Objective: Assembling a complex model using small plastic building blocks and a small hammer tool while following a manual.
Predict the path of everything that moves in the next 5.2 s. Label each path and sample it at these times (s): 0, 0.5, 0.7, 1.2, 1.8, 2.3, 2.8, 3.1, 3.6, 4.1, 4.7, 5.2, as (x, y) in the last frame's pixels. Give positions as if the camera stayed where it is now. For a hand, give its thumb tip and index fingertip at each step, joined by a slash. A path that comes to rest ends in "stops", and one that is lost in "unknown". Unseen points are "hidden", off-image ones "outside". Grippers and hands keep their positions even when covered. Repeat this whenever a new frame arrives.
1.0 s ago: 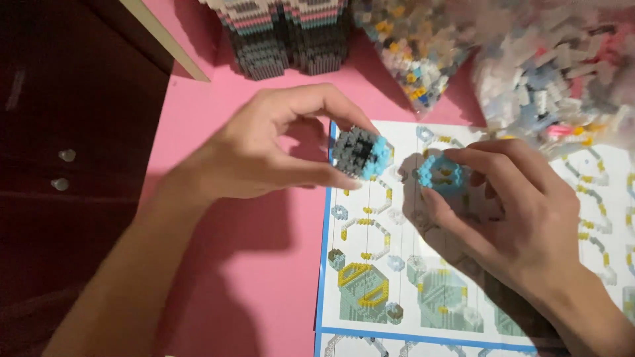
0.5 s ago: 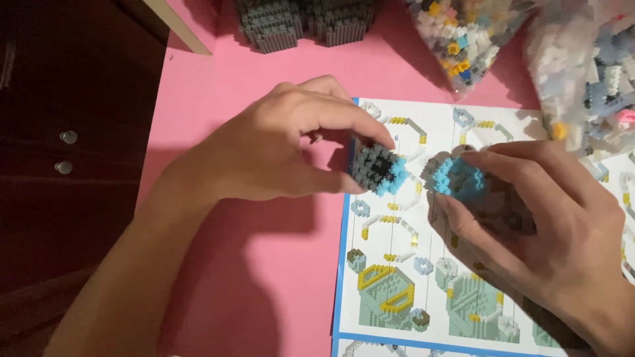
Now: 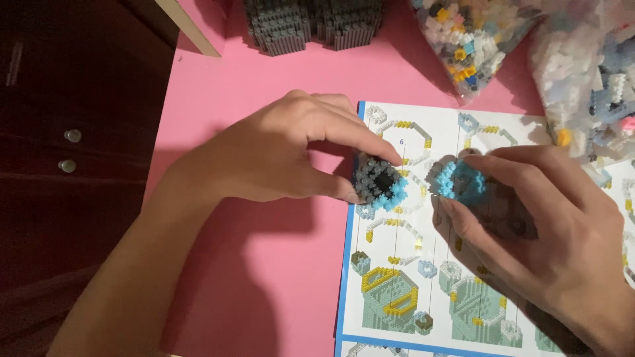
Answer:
gray and blue block assembly: (380, 183) (384, 146) (387, 109) (397, 102) (409, 109) (422, 161) (434, 185) (436, 192) (440, 203) (439, 202) (442, 193) (468, 182)
light blue block ring: (460, 181) (460, 181) (460, 181) (460, 181) (460, 181) (487, 198) (449, 200) (442, 200) (446, 203) (452, 199) (459, 180) (481, 175)
left hand: (358, 214)/(390, 158) (358, 176)/(379, 131) (372, 145)/(389, 86) (389, 136)/(411, 79) (393, 92)/(411, 83) (410, 110)/(429, 144) (431, 127)/(443, 167) (438, 128)/(448, 173) (443, 181)/(451, 186) (442, 162)/(444, 179) (437, 156)/(433, 176) (446, 224)/(462, 152)
right hand: (449, 208)/(480, 160) (444, 212)/(484, 152) (443, 217)/(486, 153) (446, 220)/(464, 164) (442, 214)/(435, 186) (469, 232)/(510, 170) (447, 221)/(486, 168) (437, 221)/(474, 167) (440, 224)/(472, 169) (446, 225)/(461, 161) (450, 220)/(480, 170) (487, 217)/(506, 171)

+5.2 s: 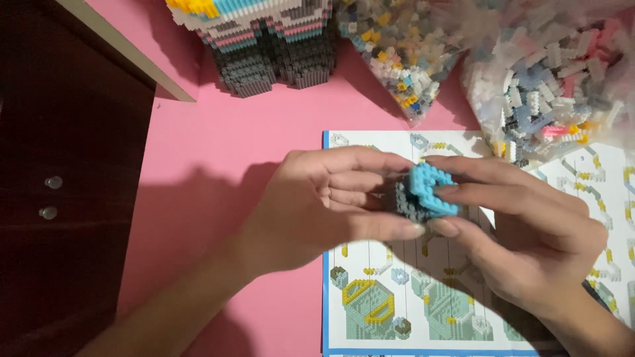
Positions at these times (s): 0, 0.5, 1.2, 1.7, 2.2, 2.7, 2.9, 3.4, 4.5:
gray and blue block assembly: (417, 197) (424, 221) (422, 216) (413, 219) (405, 189) (417, 201) (414, 202) (423, 211) (427, 220)
light blue block ring: (433, 189) (431, 220) (435, 215) (432, 218) (420, 187) (424, 194) (420, 196) (426, 198) (429, 208)
left hand: (400, 236)/(411, 172) (408, 255)/(415, 183) (414, 252)/(414, 177) (409, 263)/(409, 189) (402, 217)/(408, 164) (406, 205)/(411, 181) (405, 208)/(410, 179) (401, 243)/(402, 197) (420, 252)/(421, 194)
right hand: (437, 226)/(445, 186) (437, 251)/(455, 202) (451, 249)/(466, 183) (449, 241)/(467, 172) (439, 224)/(463, 179) (427, 226)/(445, 177) (426, 226)/(444, 180) (435, 235)/(450, 192) (436, 239)/(442, 196)

